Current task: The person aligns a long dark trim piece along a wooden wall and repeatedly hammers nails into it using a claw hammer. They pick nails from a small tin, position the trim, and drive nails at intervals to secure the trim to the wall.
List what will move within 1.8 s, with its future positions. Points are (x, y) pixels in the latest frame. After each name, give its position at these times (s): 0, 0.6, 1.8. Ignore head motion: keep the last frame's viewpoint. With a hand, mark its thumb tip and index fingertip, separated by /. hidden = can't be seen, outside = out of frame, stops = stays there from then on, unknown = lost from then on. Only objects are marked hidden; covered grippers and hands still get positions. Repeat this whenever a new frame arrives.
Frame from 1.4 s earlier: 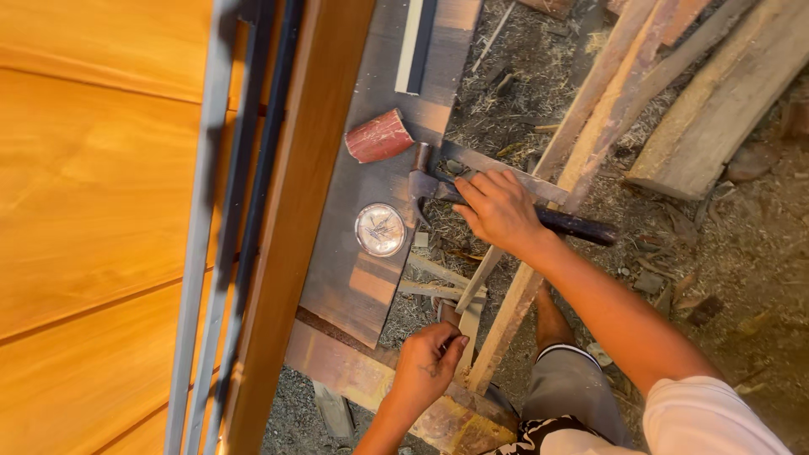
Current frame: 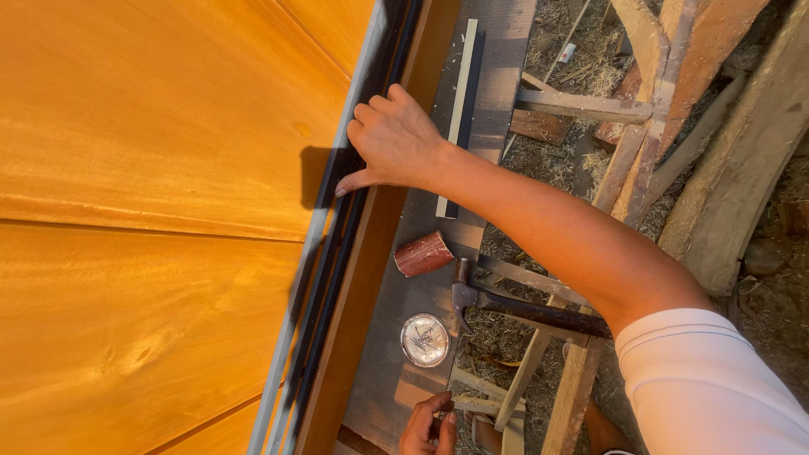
claw hammer with dark handle: (521, 307) (521, 307) (549, 352)
left hand: (449, 414)/(443, 393) (407, 430)/(399, 409) outside
right hand: (344, 199)/(383, 143) (341, 191)/(382, 148) (532, 359)/(541, 343)

